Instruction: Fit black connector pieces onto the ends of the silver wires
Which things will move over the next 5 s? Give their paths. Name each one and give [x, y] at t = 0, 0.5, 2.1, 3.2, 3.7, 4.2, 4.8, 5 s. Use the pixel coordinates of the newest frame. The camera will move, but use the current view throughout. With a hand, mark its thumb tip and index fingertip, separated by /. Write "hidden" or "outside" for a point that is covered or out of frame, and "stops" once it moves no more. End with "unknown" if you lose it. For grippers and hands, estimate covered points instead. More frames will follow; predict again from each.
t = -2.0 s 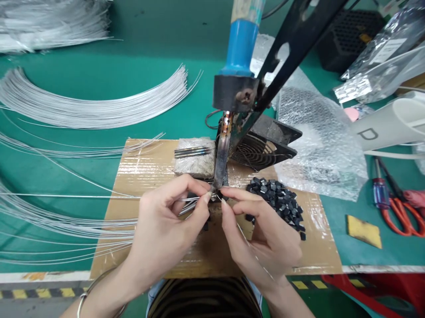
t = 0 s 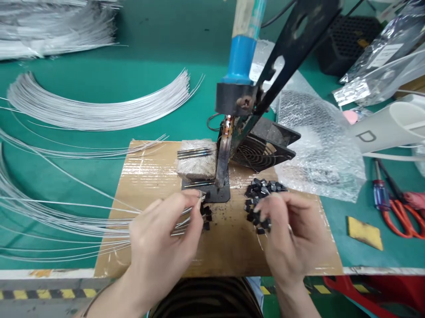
thin solder wire: [260, 244] [311, 216] [310, 231] [297, 218] [294, 218] [291, 214] stops
left hand: [192, 208]/[199, 209] [174, 207]/[182, 205] [127, 145]/[131, 147] [128, 138]/[130, 141] [135, 144]/[137, 148] [125, 137]/[129, 138] [137, 129]/[139, 132] [151, 124]/[153, 124]
right hand: [269, 199]/[269, 201] [339, 219]/[301, 195] [307, 206]/[280, 202] [296, 203]/[275, 203] [295, 203]/[276, 204] [296, 205]/[276, 203] stops

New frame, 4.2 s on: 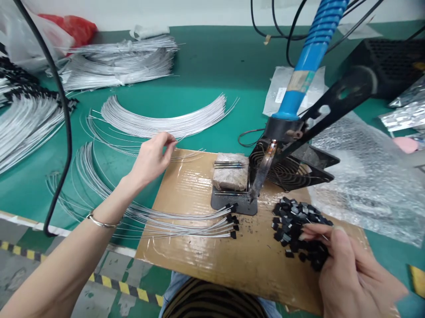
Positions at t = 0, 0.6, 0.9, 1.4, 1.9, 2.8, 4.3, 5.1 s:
thin solder wire: [328, 239] [328, 239] [328, 239] [328, 240] [326, 239] [362, 267] [279, 268] [328, 286]
pair of silver wires: hidden hidden hidden hidden [116, 148] [87, 171] [133, 195] [156, 191]
left hand: [174, 145]/[176, 145] [182, 139]/[182, 141] [192, 136]/[192, 135] [168, 134]/[171, 136] [175, 144]/[171, 142] [166, 195]/[160, 204] [213, 247]/[221, 236] [232, 223]/[223, 239]
right hand: [334, 230]/[309, 225] [334, 229]/[311, 227] [334, 231]/[310, 228] [332, 230]/[310, 227] [329, 227]/[309, 226] [386, 260]/[319, 235] [228, 244]/[234, 258] [278, 221]/[278, 218]

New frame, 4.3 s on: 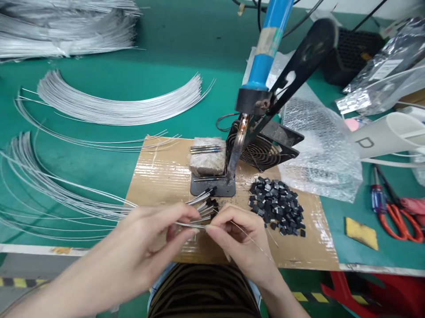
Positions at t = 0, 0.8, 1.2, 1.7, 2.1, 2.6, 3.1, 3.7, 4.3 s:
thin solder wire: [252, 240] [292, 246] [288, 244] [283, 232] [272, 233] [268, 231] [264, 229] [262, 228] [261, 228]
pair of silver wires: [86, 191] [120, 184] [121, 182] [124, 185] [126, 185] [129, 186] [133, 186] stops
small black connector: hidden hidden [251, 191] [248, 205] [237, 209] [233, 209] [228, 207] [224, 209] [224, 209]
left hand: [191, 233]/[199, 221] [209, 207]/[202, 224] [211, 209]/[207, 219] [215, 204]/[211, 212] [214, 206]/[211, 211] [219, 205]/[215, 212] [221, 206]/[218, 214] [220, 207]/[218, 218] [222, 207]/[221, 219]
right hand: [205, 227]/[212, 239] [253, 200]/[254, 197] [256, 195]/[254, 195] [251, 201]/[248, 204] [241, 205]/[238, 209] [235, 204]/[232, 208] [232, 204]/[230, 207] stops

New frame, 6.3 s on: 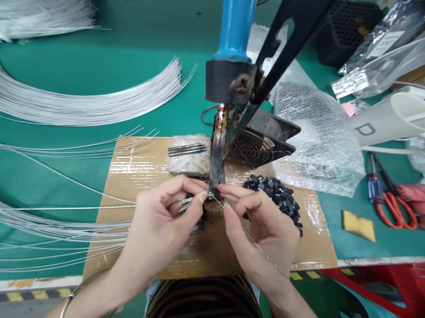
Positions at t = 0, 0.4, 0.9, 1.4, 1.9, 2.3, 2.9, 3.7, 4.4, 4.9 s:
pair of silver wires: [93, 198] [89, 196] [88, 196] [84, 196] [84, 195] [82, 195] [79, 196] [75, 196] stops
right hand: [225, 209]/[234, 224] [224, 205]/[232, 220] [225, 207]/[232, 219] [225, 207]/[232, 220] [224, 207]/[231, 221] [224, 208]/[229, 220] [223, 209]/[228, 219] [222, 211]/[226, 219] [221, 209]/[223, 216] [222, 209]/[224, 216]

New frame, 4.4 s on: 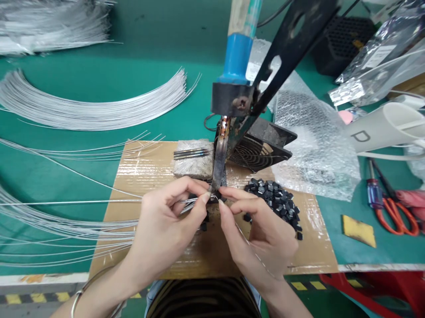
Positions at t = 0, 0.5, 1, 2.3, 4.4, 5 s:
thin solder wire: [244, 239] [245, 238] [245, 238] [245, 239] [306, 217] [301, 216]
left hand: [211, 195]/[213, 203] [212, 194]/[212, 200] [210, 196]/[213, 203] [209, 198]/[214, 205] [143, 186]/[146, 182] [144, 148]/[145, 153]
right hand: [223, 210]/[225, 215] [224, 210]/[226, 216] [223, 209]/[226, 216] [223, 209]/[224, 214] [322, 212]/[287, 198] [309, 203]/[286, 200]

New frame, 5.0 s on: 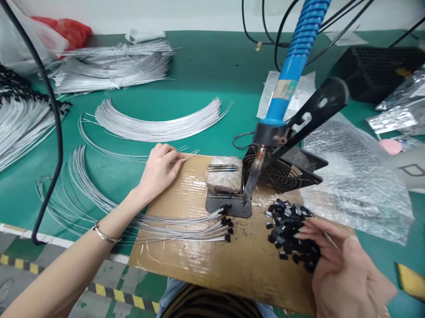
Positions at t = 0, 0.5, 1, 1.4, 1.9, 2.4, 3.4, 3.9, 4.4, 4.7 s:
thin solder wire: [335, 245] [335, 246] [333, 245] [339, 250] [368, 265] [342, 298] [326, 280] [323, 275] [312, 274] [307, 270]
pair of silver wires: [116, 155] [116, 155] [117, 156] [115, 155] [121, 157] [151, 187] [148, 195] stops
small black connector: hidden hidden hidden hidden hidden hidden [276, 234] [276, 234] [267, 234] [259, 232]
left hand: [184, 158]/[184, 161] [184, 155]/[186, 157] [192, 155]/[192, 159] [185, 150]/[185, 151] [188, 165]/[188, 162] [211, 240]/[201, 247] [228, 230]/[226, 238] [229, 227]/[227, 233] stops
right hand: [345, 232]/[317, 225] [345, 233]/[317, 226] [336, 233]/[312, 226] [355, 244]/[321, 229] [407, 269]/[337, 236] [291, 247]/[287, 242] [282, 239]/[281, 232] [282, 238]/[280, 234] [271, 237]/[268, 231] [263, 233]/[260, 229]

